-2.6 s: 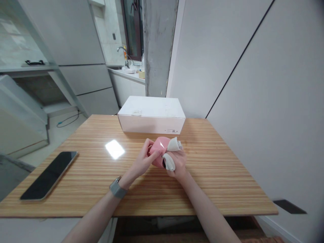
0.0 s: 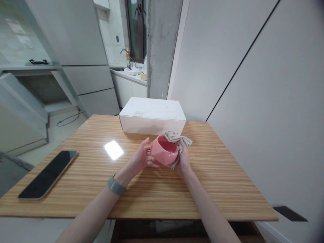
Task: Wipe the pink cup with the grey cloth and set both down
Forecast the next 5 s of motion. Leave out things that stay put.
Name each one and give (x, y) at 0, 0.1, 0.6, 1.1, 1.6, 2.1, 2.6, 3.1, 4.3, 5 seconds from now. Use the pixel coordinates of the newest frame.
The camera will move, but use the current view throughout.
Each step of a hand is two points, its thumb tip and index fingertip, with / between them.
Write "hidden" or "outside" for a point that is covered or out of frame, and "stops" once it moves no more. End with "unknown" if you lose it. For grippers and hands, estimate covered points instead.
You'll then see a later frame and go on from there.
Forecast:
grey cloth: (178, 143) (176, 143) (174, 143) (173, 143) (172, 143) (179, 145) (172, 145) (173, 147) (163, 164) (177, 148)
left hand: (150, 140)/(160, 148) (152, 141)/(161, 148) (151, 144)/(157, 146) (161, 151)/(152, 137) (162, 159)/(154, 140) (162, 153)/(158, 137) (161, 153)/(153, 137) (161, 150)/(152, 136) (165, 157)/(151, 131) (166, 160)/(151, 133)

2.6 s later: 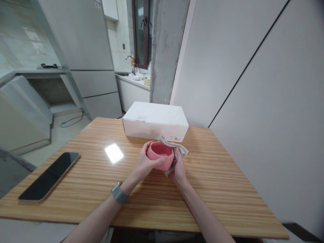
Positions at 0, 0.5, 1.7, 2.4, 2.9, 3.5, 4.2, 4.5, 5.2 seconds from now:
pink faceted cup: (160, 156) (161, 152) (162, 151) (164, 153) (155, 146) (159, 148) (199, 154) stops
grey cloth: (175, 151) (175, 153) (165, 170) (179, 154) (180, 165) (215, 186) (215, 191) stops
left hand: (164, 159)/(155, 142) (163, 156)/(155, 141) (167, 163)/(154, 136) (169, 166)/(153, 137) (160, 153)/(144, 135) (162, 153)/(149, 139) (206, 166)/(195, 141) (208, 166)/(200, 141) (182, 172)/(182, 170)
right hand: (177, 146)/(168, 143) (179, 148)/(172, 144) (170, 149)/(160, 148) (182, 146)/(173, 142) (194, 159)/(185, 153) (205, 190)/(199, 172) (205, 203)/(197, 182) unknown

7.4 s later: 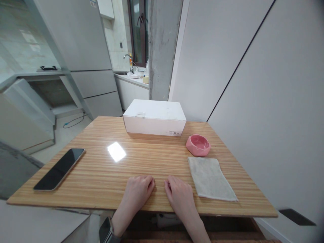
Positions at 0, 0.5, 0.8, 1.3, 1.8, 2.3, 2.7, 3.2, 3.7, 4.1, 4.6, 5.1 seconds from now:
pink faceted cup: (198, 145) (198, 145) (198, 145) (198, 145) (202, 145) (142, 139) (125, 137) stops
grey cloth: (211, 178) (211, 178) (211, 178) (211, 178) (211, 178) (211, 178) (211, 178) (211, 178) (201, 182) (153, 187) (105, 184) (105, 184)
left hand: (151, 179)/(149, 187) (151, 179)/(150, 186) (152, 179)/(150, 186) (187, 166)/(183, 156) (211, 152)/(199, 132) (150, 146)/(139, 127) (132, 141)/(119, 127) (132, 141)/(120, 128) (146, 153)/(142, 141) (141, 181)/(145, 173) (96, 183)/(97, 174) (150, 180)/(149, 185)
right hand: (168, 181)/(168, 187) (168, 181)/(167, 186) (167, 181)/(168, 187) (170, 182)/(168, 186) (170, 184)/(168, 187) (168, 180)/(168, 187) (170, 181)/(170, 189) (195, 193)/(199, 186) (190, 187)/(190, 181) (154, 207)/(151, 196) (184, 199)/(180, 192) (171, 179)/(173, 188)

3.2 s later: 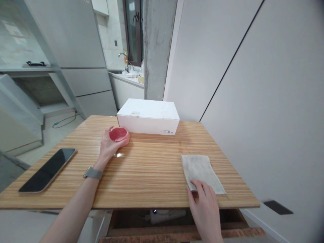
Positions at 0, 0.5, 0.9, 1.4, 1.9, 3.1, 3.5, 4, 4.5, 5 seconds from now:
pink faceted cup: (119, 137) (118, 137) (118, 137) (118, 137) (118, 137) (118, 137) (118, 137) (118, 137) (120, 137) (147, 140)
grey cloth: (201, 173) (192, 177) (145, 183) (98, 182) stops
left hand: (126, 140)/(113, 127) (140, 151)/(136, 139) (134, 179)/(138, 171) (88, 182)/(89, 174) (144, 178)/(142, 183) (145, 179)/(143, 187) (145, 178)/(143, 186) (145, 174)/(142, 176) (127, 138)/(114, 125) (153, 144)/(145, 128)
right hand: (187, 188)/(191, 182) (181, 183)/(182, 177) (147, 203)/(144, 192) (176, 195)/(173, 188) (164, 176)/(166, 185) stops

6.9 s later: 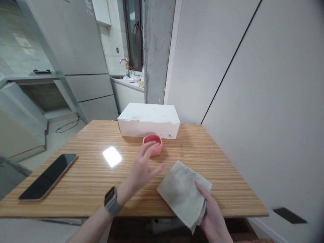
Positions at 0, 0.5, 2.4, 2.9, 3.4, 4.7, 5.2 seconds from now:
pink faceted cup: (152, 144) (153, 146) (145, 165) (156, 152) (148, 165) (150, 157) (148, 163)
grey cloth: (184, 194) (184, 152) (152, 159) (160, 145) (154, 155) (157, 155) (154, 157)
left hand: (164, 166)/(160, 147) (157, 153)/(149, 139) (147, 143)/(152, 144) (152, 147)/(158, 144) (137, 142)/(144, 140) (151, 147)/(158, 149) (151, 146)/(156, 153)
right hand: (193, 182)/(188, 182) (192, 144)/(190, 142) (153, 176)/(145, 164) (161, 162)/(155, 151) (155, 174)/(147, 163) (157, 171)/(150, 162) (155, 172)/(150, 167)

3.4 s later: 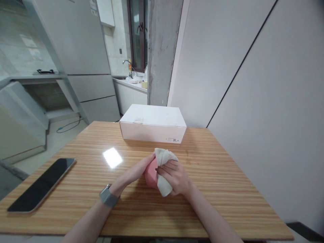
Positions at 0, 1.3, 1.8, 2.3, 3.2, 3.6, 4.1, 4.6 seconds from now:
pink faceted cup: (152, 173) (155, 165) (152, 172) (159, 161) (157, 162) (156, 165) (152, 167) (161, 161)
grey cloth: (165, 169) (168, 168) (164, 170) (172, 163) (170, 163) (168, 165) (164, 171) (173, 164)
left hand: (140, 146)/(148, 145) (156, 154)/(163, 155) (156, 152)/(161, 160) (156, 154)/(164, 158) (155, 152)/(161, 154) (158, 153)/(164, 157) (155, 150)/(164, 154) (160, 160)/(164, 155)
right hand: (161, 185)/(151, 172) (162, 182)/(155, 171) (160, 183)/(154, 177) (166, 177)/(159, 163) (163, 179)/(157, 167) (163, 177)/(157, 171) (160, 184)/(153, 172) (166, 177)/(161, 170)

